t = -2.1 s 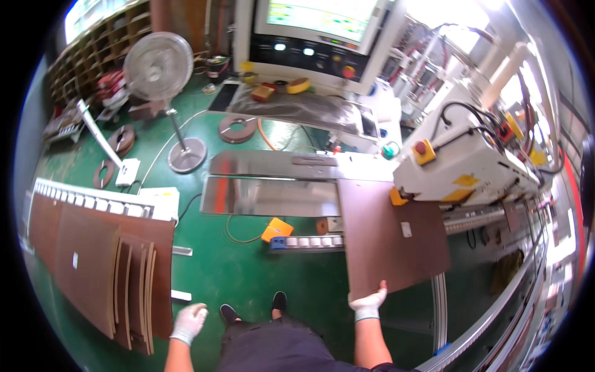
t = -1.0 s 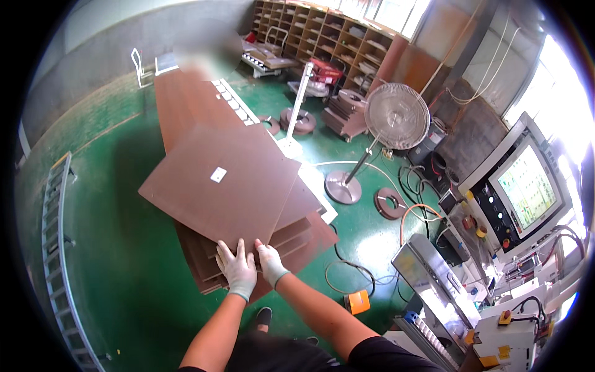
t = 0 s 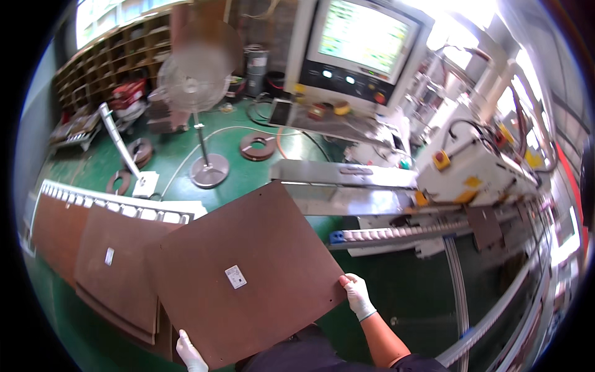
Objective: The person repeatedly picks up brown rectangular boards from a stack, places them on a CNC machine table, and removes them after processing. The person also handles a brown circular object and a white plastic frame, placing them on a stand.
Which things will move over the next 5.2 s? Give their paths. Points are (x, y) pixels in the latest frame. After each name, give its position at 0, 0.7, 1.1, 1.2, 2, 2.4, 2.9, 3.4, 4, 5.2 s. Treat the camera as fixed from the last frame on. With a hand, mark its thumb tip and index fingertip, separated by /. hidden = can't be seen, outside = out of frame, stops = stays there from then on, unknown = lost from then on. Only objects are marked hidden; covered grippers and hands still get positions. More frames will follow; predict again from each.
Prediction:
brown rectangular board with label: (244, 274) (398, 236) (422, 223) (421, 220) (460, 215) (461, 226) (514, 208) stops
brown rectangular board with label: (115, 262) (115, 262) hidden hidden hidden hidden (123, 255) (125, 254) (150, 274) (300, 238)
left hand: (182, 329)/(192, 328) (249, 260)/(253, 259) (287, 249)/(290, 254) (289, 251)/(294, 256) (355, 245)/(364, 255) (252, 239)/(247, 235) (138, 320)/(132, 329) (154, 322)/(147, 323) (193, 344)/(198, 337) (230, 276)/(237, 275)
right hand: (342, 279)/(340, 280) (409, 283)/(400, 280) (362, 282)/(356, 278) (362, 282)/(358, 279) (401, 272)/(389, 269) (423, 268)/(414, 262) (328, 278)/(318, 281) (183, 234)/(181, 219) (216, 275)/(213, 278) (366, 278)/(362, 282)

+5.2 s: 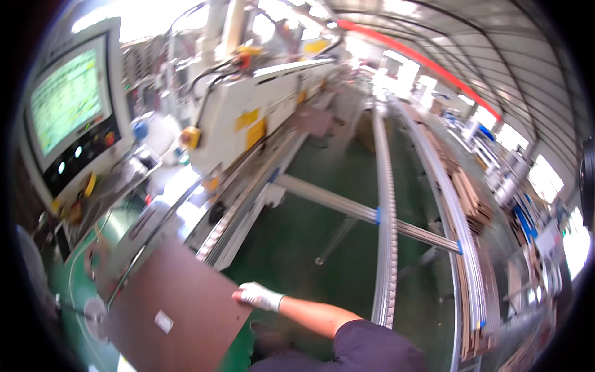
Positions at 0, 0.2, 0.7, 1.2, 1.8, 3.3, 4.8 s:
brown rectangular board with label: (171, 316) (162, 275) (174, 196) (202, 211) (227, 197) hidden (292, 100)
left hand: outside outside/(186, 369) (212, 354)/(216, 353) (257, 308)/(252, 308) (208, 352)/(204, 351) outside outside
right hand: (235, 297)/(240, 298) (253, 266)/(245, 274) (225, 288)/(221, 297) (259, 229)/(246, 236) (256, 235)/(244, 240) outside (224, 323)/(224, 318)

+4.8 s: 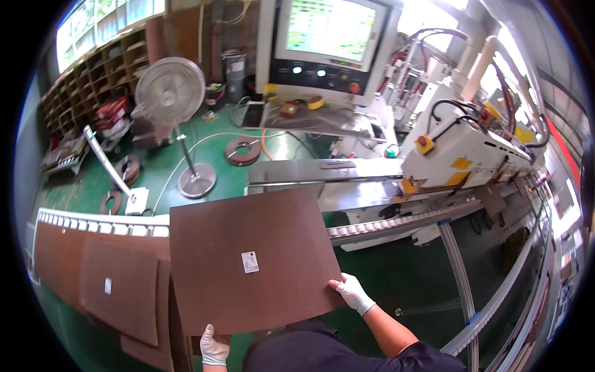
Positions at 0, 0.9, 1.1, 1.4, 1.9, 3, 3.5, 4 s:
brown rectangular board with label: (251, 261) (362, 220) (371, 219) (394, 213) (408, 218) (461, 206) stops
left hand: (210, 327)/(215, 314) (284, 294)/(294, 293) (308, 301)/(311, 300) (340, 305)/(337, 305) (377, 301)/(379, 300) (338, 242)/(330, 228) (160, 283)/(146, 273) (150, 336)/(137, 341)
right hand: (328, 282)/(327, 279) (352, 275)/(339, 277) (357, 272)/(347, 274) (401, 257)/(388, 251) (432, 251)/(425, 244) (398, 246)/(394, 246) (352, 259)/(352, 261) (247, 271)/(245, 276)

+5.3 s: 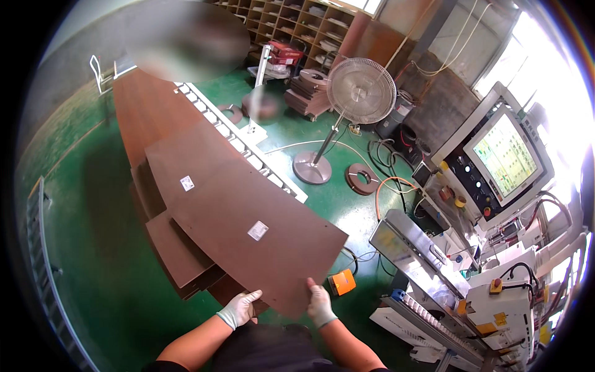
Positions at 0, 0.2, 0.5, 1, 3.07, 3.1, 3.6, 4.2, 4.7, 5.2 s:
brown rectangular board with label: (258, 234) (292, 255) (346, 271) (406, 292) (457, 334) (460, 333) (474, 343) (488, 354) stops
brown L-shaped notched board: (186, 179) (186, 179) (186, 179) (186, 179) (200, 194) (201, 193) (207, 195) (233, 219) (308, 257) (395, 316)
left hand: (257, 286)/(265, 285) (227, 263)/(240, 259) (255, 266)/(265, 261) (323, 281)/(327, 277) (207, 243)/(194, 235) (197, 243)/(182, 236) (173, 246)/(170, 252) (213, 288)/(222, 290) (236, 264)/(253, 262) (349, 286)/(355, 293)
right hand: (312, 281)/(310, 281) (348, 294)/(345, 292) (378, 313)/(375, 314) (420, 327)/(408, 321) (435, 350)/(433, 345) (432, 347)/(431, 344) (306, 288)/(300, 289) (297, 279)/(295, 281) (358, 310)/(355, 320) outside

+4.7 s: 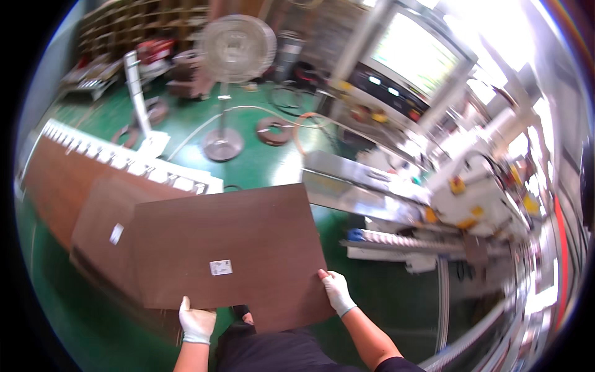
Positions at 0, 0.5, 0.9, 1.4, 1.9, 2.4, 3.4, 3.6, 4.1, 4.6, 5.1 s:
brown L-shaped notched board: (237, 253) (356, 263) (379, 279) (392, 271) (395, 263) (412, 265) (442, 268) (503, 252) stops
brown rectangular board with label: (108, 228) (108, 228) (108, 228) (108, 228) (108, 228) (108, 228) hidden hidden (132, 246) (140, 237) (161, 253)
left hand: (185, 293)/(198, 283) (297, 256)/(308, 257) (342, 249)/(346, 252) (282, 267)/(284, 276) (246, 272)/(245, 277) (266, 288)/(261, 288) (285, 247)/(281, 242) (239, 221)/(236, 214) (141, 295)/(132, 301) (154, 304)/(147, 302) (204, 322)/(209, 319)
right hand: (320, 271)/(324, 282) (363, 341)/(353, 350) (348, 352)/(341, 351) (361, 330)/(347, 330) (370, 326)/(362, 326) (396, 324)/(388, 322) (426, 311)/(426, 313) (398, 308)/(398, 310) (268, 279)/(266, 274) (187, 238)/(186, 222) (224, 258)/(232, 243)

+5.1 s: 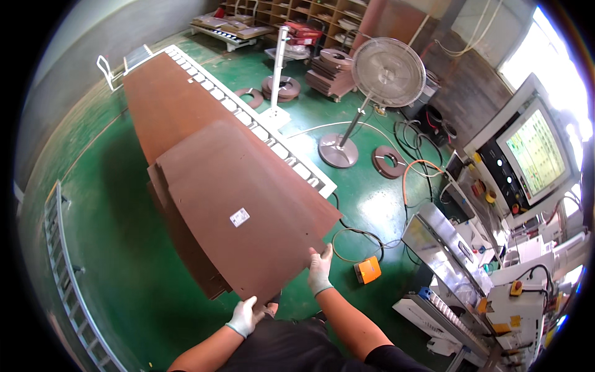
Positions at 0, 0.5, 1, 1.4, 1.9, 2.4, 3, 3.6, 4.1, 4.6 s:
brown rectangular board with label: (242, 214) (307, 245) (409, 278) (447, 292) (477, 298) (497, 308) (484, 316) (490, 334) stops
left hand: (254, 295)/(258, 294) (239, 263)/(258, 262) (318, 278)/(325, 277) (360, 276)/(365, 277) (400, 292)/(402, 297) (423, 301)/(422, 298) (423, 270)/(433, 253) (429, 267)/(438, 254) (345, 277)/(350, 265) (253, 243)/(241, 224)
right hand: (311, 254)/(323, 244) (341, 276)/(338, 274) (413, 311)/(409, 310) (428, 316)/(423, 316) (419, 320)/(433, 308) (437, 334)/(449, 325) (436, 335)/(429, 332) (451, 341)/(450, 338) (374, 305)/(366, 302) (356, 265)/(352, 262)

